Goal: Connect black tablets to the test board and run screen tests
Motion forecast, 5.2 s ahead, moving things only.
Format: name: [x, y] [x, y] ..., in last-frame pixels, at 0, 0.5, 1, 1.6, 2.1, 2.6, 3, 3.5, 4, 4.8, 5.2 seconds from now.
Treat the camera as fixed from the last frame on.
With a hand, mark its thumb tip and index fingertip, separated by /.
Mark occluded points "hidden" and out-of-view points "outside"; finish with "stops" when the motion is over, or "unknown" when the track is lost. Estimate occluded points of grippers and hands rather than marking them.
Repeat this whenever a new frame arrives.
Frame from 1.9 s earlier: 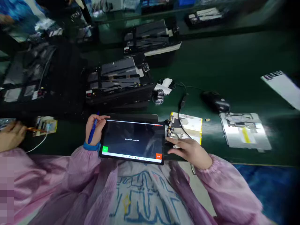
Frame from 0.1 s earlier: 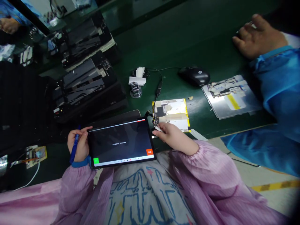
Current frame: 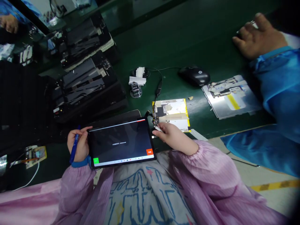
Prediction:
black tablet: [121, 144] [121, 144] [123, 147] [121, 148] [120, 150] [117, 152] [117, 155] [115, 156] [116, 154] [114, 155] [113, 157]
blue marker pen: [75, 147] [74, 147] [76, 150] [77, 151] [78, 152] [78, 153] [80, 154] [81, 154] [80, 153] [77, 155] [75, 156]
black cable with plug: [155, 106] [154, 107] [153, 108] [149, 111] [155, 114] [157, 113] stops
gray USB cable: hidden hidden hidden hidden [186, 164] [189, 144] [193, 124] stops
left hand: [88, 131]/[81, 134] [88, 132]/[81, 134] [88, 134]/[83, 137] [86, 136]/[83, 139] [87, 137]/[83, 140] [86, 138]/[82, 142] [86, 140]/[83, 144] [87, 141]/[84, 144] [87, 140]/[83, 143] [84, 140]/[81, 143] [81, 142]/[79, 145]
right hand: [153, 131]/[161, 134] [151, 131]/[159, 134] [149, 135]/[156, 134] [154, 145]/[151, 142] [163, 135]/[166, 132] unknown

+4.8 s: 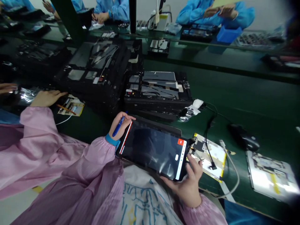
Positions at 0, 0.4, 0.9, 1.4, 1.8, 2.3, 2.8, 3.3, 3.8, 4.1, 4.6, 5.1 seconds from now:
black tablet: [153, 149] [152, 150] [147, 148] [148, 146] [148, 145] [150, 143] [151, 140] stops
blue marker pen: [119, 126] [118, 126] [111, 125] [112, 124] [112, 123] [114, 121] stops
left hand: [132, 119]/[127, 120] [130, 120]/[126, 120] [126, 116]/[121, 119] [127, 118]/[123, 118] [127, 117]/[123, 117] [128, 116]/[124, 116] stops
right hand: [163, 172]/[187, 164] [163, 170]/[194, 168] [163, 165]/[188, 161] [162, 165]/[185, 157] [163, 165]/[185, 155] [173, 165]/[189, 153] [201, 159]/[224, 149] [205, 148]/[211, 140] [198, 148]/[192, 143] [196, 146]/[195, 144] [199, 149]/[195, 148] [198, 150]/[195, 148]

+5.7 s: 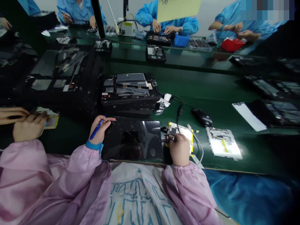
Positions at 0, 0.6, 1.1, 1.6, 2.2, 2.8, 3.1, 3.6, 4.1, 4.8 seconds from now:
black tablet: [133, 140] [133, 139] [146, 146] [132, 133] [135, 132] [136, 131] [136, 131] [136, 131] [135, 132] [179, 136]
blue marker pen: [97, 129] [98, 128] [74, 153] [92, 146] [107, 132] [126, 137] [139, 139] [131, 134] [119, 136] [103, 152]
left hand: [111, 121]/[106, 121] [111, 122]/[105, 121] [98, 143]/[87, 143] [103, 133]/[99, 139] [116, 126]/[113, 125] [143, 136]/[146, 138] [151, 143]/[152, 144] [147, 131]/[142, 133] [131, 132]/[132, 133] [109, 139]/[112, 139]
right hand: [173, 139]/[170, 136] [175, 139]/[172, 135] [169, 146]/[169, 147] [163, 141]/[157, 138] [150, 139]/[148, 135] [163, 119]/[161, 123] [162, 109]/[160, 112] [155, 137]/[150, 137] [155, 138]/[156, 129] [212, 139]/[211, 133]

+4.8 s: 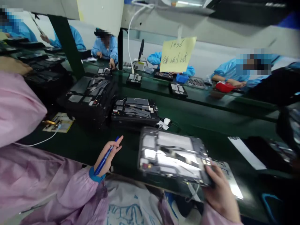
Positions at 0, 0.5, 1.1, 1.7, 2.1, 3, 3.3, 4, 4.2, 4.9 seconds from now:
black tablet: [173, 156] [169, 103] [147, 95] stops
black tablet: [135, 109] [135, 109] [133, 112] [140, 148] [129, 157] [131, 150] [138, 143] [133, 153] [143, 160] [143, 160]
blue marker pen: [106, 157] [119, 146] [114, 144] [106, 148] [100, 151] [96, 144] [98, 144] [102, 144] [132, 145] [167, 150]
left hand: [114, 147]/[116, 147] [129, 137]/[128, 140] [122, 135]/[123, 138] unknown
right hand: [203, 164]/[204, 159] [181, 103]/[183, 104] [152, 105]/[154, 104] [165, 141]/[167, 135] [143, 158]/[152, 144] [162, 167]/[149, 166] [161, 153]/[150, 152] [156, 155]/[153, 155] [168, 154]/[167, 150] [179, 156]/[180, 150]

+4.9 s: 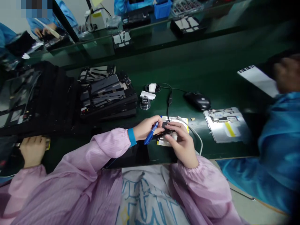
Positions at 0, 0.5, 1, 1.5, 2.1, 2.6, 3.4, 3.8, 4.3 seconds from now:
blue marker pen: [152, 131] [152, 133] [151, 135] [151, 135] [151, 134] [150, 133] [151, 135] [160, 143] [153, 140]
left hand: [165, 130]/[160, 128] [152, 127]/[155, 127] [153, 129]/[154, 130] [153, 130]/[154, 130] [152, 131]/[155, 129] [153, 129]/[155, 128] [154, 129]/[155, 128] [165, 134]/[163, 134] [154, 135]/[156, 135]
right hand: [166, 134]/[165, 127] [164, 134]/[162, 133] [160, 140]/[159, 133] [161, 140]/[159, 133] [161, 139]/[160, 133] [160, 139]/[160, 132] [161, 138]/[158, 131] [169, 136]/[166, 135] [171, 138]/[167, 136]

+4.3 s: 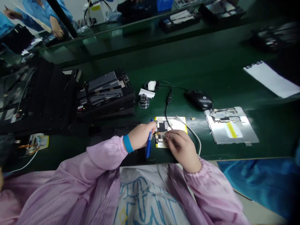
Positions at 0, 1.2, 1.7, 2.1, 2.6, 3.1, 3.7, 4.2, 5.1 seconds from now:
black tablet: [117, 133] [117, 133] [117, 133] [117, 133] [117, 133] [117, 133] [117, 133] [117, 133] [117, 147]
blue marker pen: [150, 140] [153, 139] [151, 141] [152, 140] [153, 140] [152, 140] [153, 140] [117, 148] [88, 149]
left hand: [151, 135]/[153, 135] [153, 136]/[155, 134] [154, 135]/[155, 135] [153, 135]/[155, 135] [153, 137]/[155, 135] [153, 137]/[155, 135] [153, 136]/[155, 135] [126, 137]/[122, 138] [90, 141]/[85, 142]
right hand: [168, 138]/[165, 137] [164, 141]/[158, 134] [163, 141]/[160, 134] [163, 141]/[159, 134] [163, 141]/[159, 135] [163, 141]/[158, 135] [161, 142]/[159, 134] [164, 138]/[162, 133] [163, 136]/[164, 126]

